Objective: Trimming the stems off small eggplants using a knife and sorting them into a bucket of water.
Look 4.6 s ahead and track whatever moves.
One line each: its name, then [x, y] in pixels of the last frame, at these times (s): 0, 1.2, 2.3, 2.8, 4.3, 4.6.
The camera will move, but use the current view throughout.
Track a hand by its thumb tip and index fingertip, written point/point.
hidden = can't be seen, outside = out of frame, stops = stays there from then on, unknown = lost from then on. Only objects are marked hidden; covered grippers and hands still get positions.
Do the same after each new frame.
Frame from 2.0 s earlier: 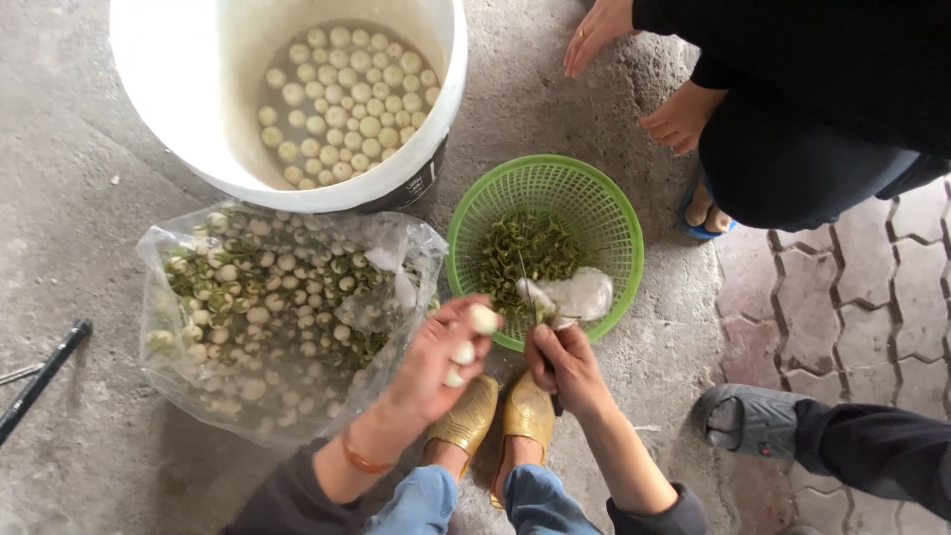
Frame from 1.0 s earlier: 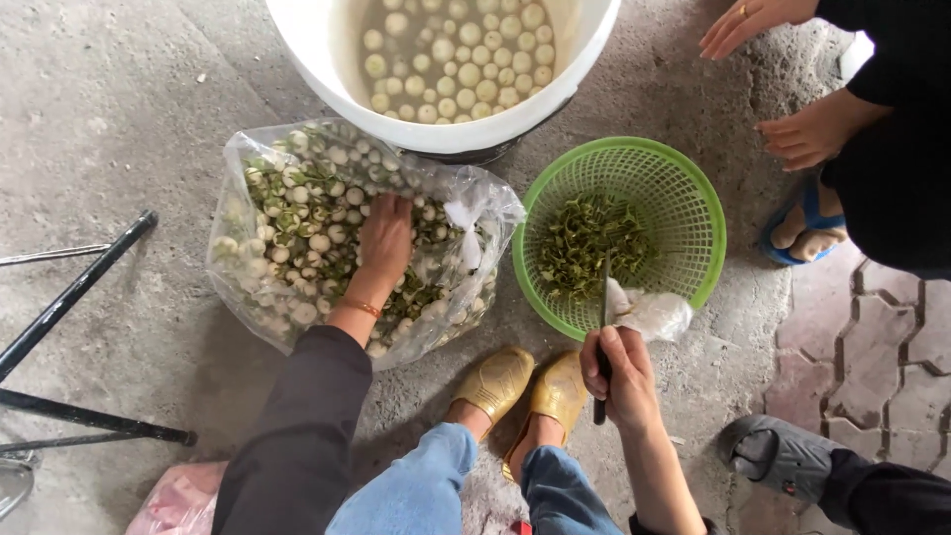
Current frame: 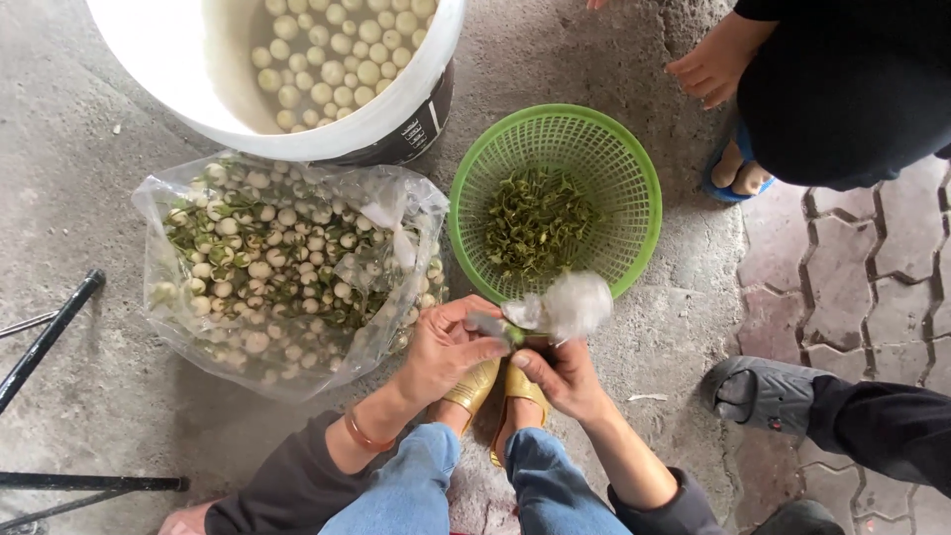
black-handled knife: [513, 336] [545, 312] [505, 352] [561, 311] [515, 352] [523, 352]
small round white eggplant: hidden [346, 239] [495, 341] [437, 286] hidden hidden
left hand: [509, 348]/[502, 318] [360, 239]/[348, 230] [506, 362]/[496, 341] [435, 291]/[447, 275] [503, 342]/[504, 322] [510, 343]/[515, 332]
right hand: [511, 352]/[508, 353] [550, 299]/[542, 338] [512, 364]/[512, 373] [569, 294]/[555, 296] [507, 362]/[508, 383] [517, 350]/[518, 367]

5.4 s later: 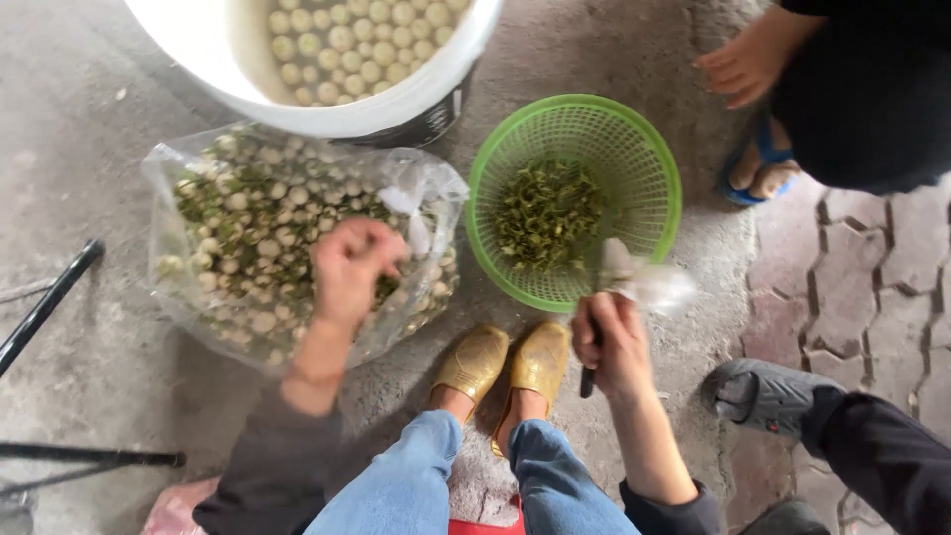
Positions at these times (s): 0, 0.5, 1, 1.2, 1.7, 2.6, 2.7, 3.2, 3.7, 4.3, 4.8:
black-handled knife: [594, 320] [581, 296] [590, 298] [591, 304] [536, 328] [550, 345] [567, 324] [551, 334] [569, 316] [525, 362] [567, 345]
small round white eggplant: hidden hidden [356, 289] [318, 246] [534, 303] [528, 311] [533, 314] [539, 298] [527, 296] [493, 343] outside
left hand: [398, 242]/[388, 246] [370, 273]/[363, 259] [366, 295]/[362, 279] [358, 252]/[345, 232] [531, 316]/[529, 292] [528, 322]/[532, 304] [527, 320]/[533, 301] [546, 317]/[537, 289] [524, 301]/[533, 279] [494, 310]/[492, 323] outside
right hand: [603, 281]/[591, 322] [584, 287]/[571, 317] [592, 294]/[578, 323] [594, 287]/[579, 320] [535, 345]/[534, 375] [562, 330]/[555, 327] [576, 317]/[567, 348] [552, 336]/[532, 330] [569, 307]/[553, 351] [525, 365]/[526, 398] [567, 334]/[551, 345]

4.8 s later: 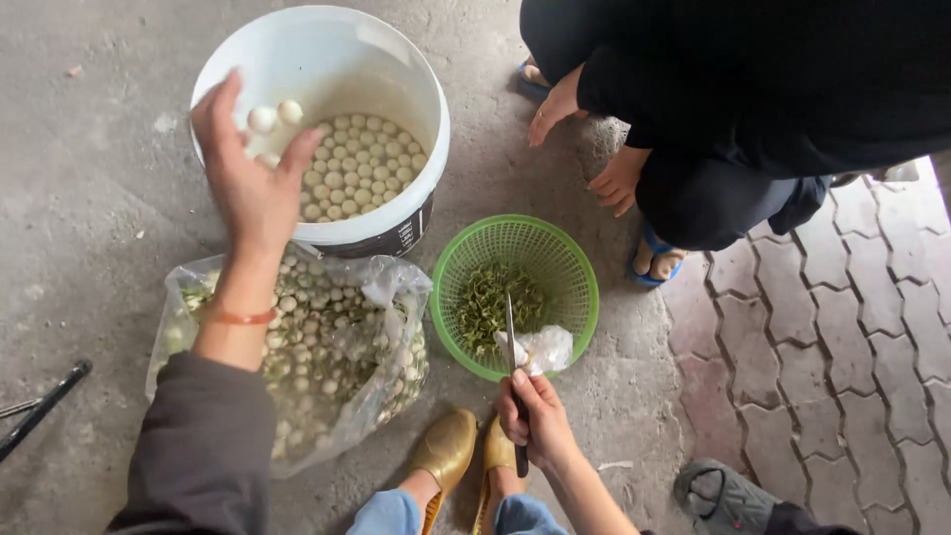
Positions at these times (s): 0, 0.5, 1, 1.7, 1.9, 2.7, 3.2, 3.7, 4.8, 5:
black-handled knife: [516, 383] [502, 391] [512, 382] [509, 381] [488, 402] [483, 398] [537, 364] [524, 350] [483, 400] [492, 400]
small round white eggplant: hidden hidden hidden [262, 348] [377, 342] [482, 376] [423, 347] hidden hidden hidden
left hand: [309, 141]/[259, 113] [329, 383]/[322, 381] [298, 394]/[298, 383] [267, 363]/[270, 347] [365, 342]/[366, 329] [482, 386]/[475, 367] [428, 352]/[430, 336] [357, 369]/[348, 359] [479, 392]/[476, 366] [492, 393]/[489, 376]
right hand: [515, 374]/[504, 385] [500, 375]/[501, 402] [511, 375]/[507, 385] [512, 381]/[506, 398] [480, 394]/[479, 411] [487, 412]/[487, 406] [536, 362]/[534, 371] [526, 342]/[525, 368] [494, 403]/[492, 420] [507, 403]/[500, 410]

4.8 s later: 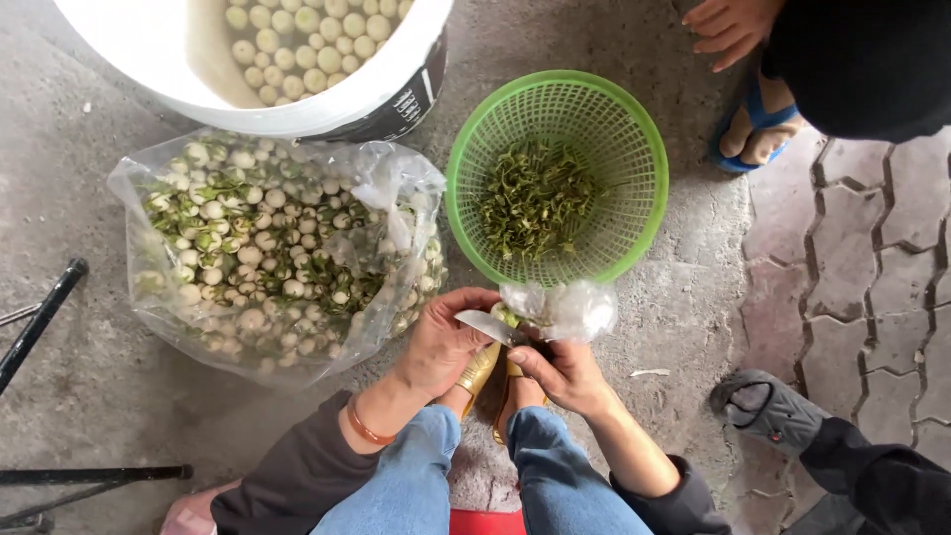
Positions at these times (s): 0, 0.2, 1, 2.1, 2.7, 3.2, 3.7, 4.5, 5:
black-handled knife: [510, 336] [520, 333] [576, 284] [552, 288] [461, 354] [522, 349] [555, 302] [584, 283] [557, 309]
small round white eggplant: [502, 314] [519, 321] [510, 291] hidden hidden hidden hidden hidden hidden
small round white eggplant: hidden hidden hidden hidden [450, 331] [504, 340] [506, 322] hidden hidden
left hand: [505, 332]/[503, 295] [521, 335]/[518, 310] [505, 302]/[512, 273] [350, 305]/[336, 287] [455, 360]/[461, 323] [515, 359]/[517, 335] [505, 337]/[511, 304] [338, 281]/[334, 272] [347, 268]/[350, 232]
right hand: [523, 341]/[520, 359] [538, 338]/[530, 345] [571, 283]/[564, 290] [559, 280]/[556, 301] [465, 369]/[475, 387] [522, 353]/[516, 351] [557, 309]/[552, 315] [589, 289]/[577, 304] [559, 308]/[533, 287]

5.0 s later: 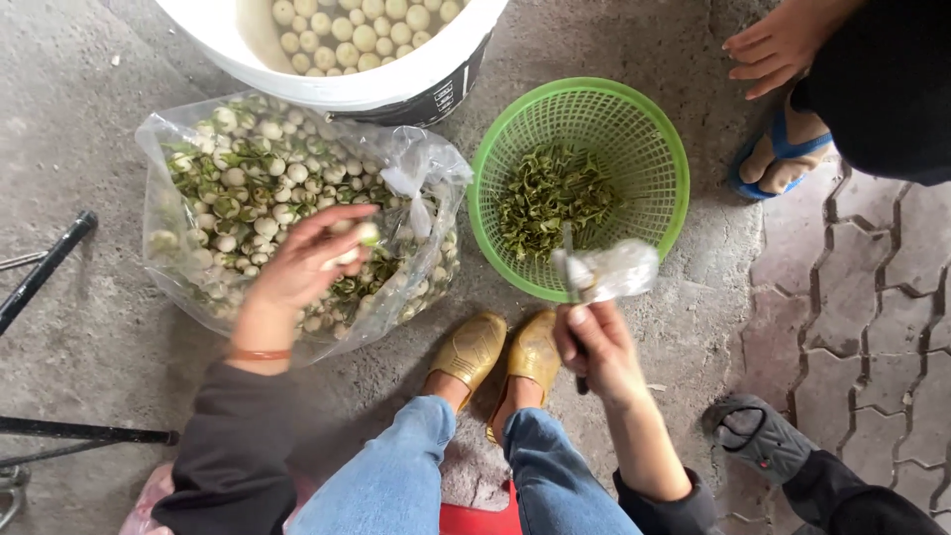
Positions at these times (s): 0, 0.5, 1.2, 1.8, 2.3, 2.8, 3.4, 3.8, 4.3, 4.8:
black-handled knife: [574, 306] [523, 328] [565, 319] [576, 311] [565, 309] [592, 299] [551, 295] [523, 319] [538, 332] [548, 332]
small round white eggplant: [366, 233] [521, 301] [539, 315] [551, 282] [541, 282] hidden hidden hidden hidden hidden
small round white eggplant: hidden hidden hidden hidden hidden hidden hidden [455, 251] [525, 317] [532, 297]
left hand: [364, 247]/[371, 212] [514, 314]/[520, 283] [534, 315]/[546, 306] [550, 291]/[554, 268] [532, 279]/[547, 275] unknown
right hand: [576, 305]/[551, 283] [521, 336]/[520, 352] [568, 315]/[556, 324] [586, 301]/[562, 310] [571, 305]/[554, 331] [592, 290]/[579, 302] [556, 288]/[540, 271] [521, 319]/[513, 333] [535, 346]/[528, 344] [557, 335]/[544, 306]

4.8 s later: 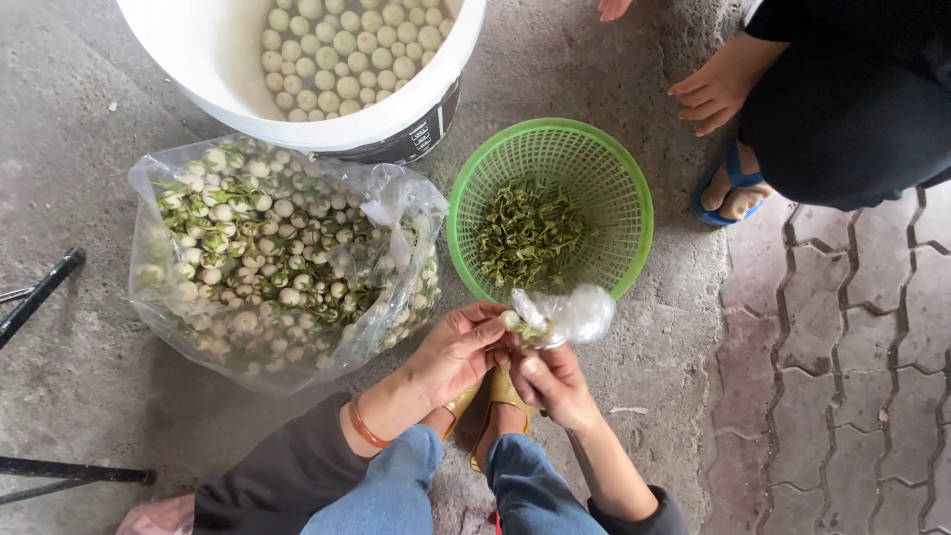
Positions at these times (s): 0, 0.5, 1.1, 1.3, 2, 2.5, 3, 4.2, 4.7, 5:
black-handled knife: [528, 354] [550, 311] [504, 312] [453, 344] [513, 348] [549, 318] [547, 307] [507, 350] [561, 316] [511, 346]
small round white eggplant: hidden hidden [325, 255] [411, 302] [497, 331] [460, 302] hidden hidden hidden hidden
small round white eggplant: hidden hidden hidden hidden hidden hidden hidden [500, 335] [503, 314] [495, 314]
left hand: [508, 324]/[516, 312] [426, 303]/[431, 275] [337, 265]/[330, 247] [404, 307]/[407, 282] [496, 338]/[501, 319] [453, 292]/[465, 281] [350, 273]/[340, 266] [502, 349]/[503, 332] [500, 320]/[510, 295] [486, 321]/[495, 302]
right hand: [537, 356]/[522, 328] [550, 306]/[540, 322] [505, 295]/[497, 335] [455, 348]/[461, 378] [524, 348]/[506, 339] [553, 316]/[541, 335] [549, 307]/[544, 337] [504, 362]/[502, 362] [553, 322]/[545, 325] [508, 358]/[510, 378]

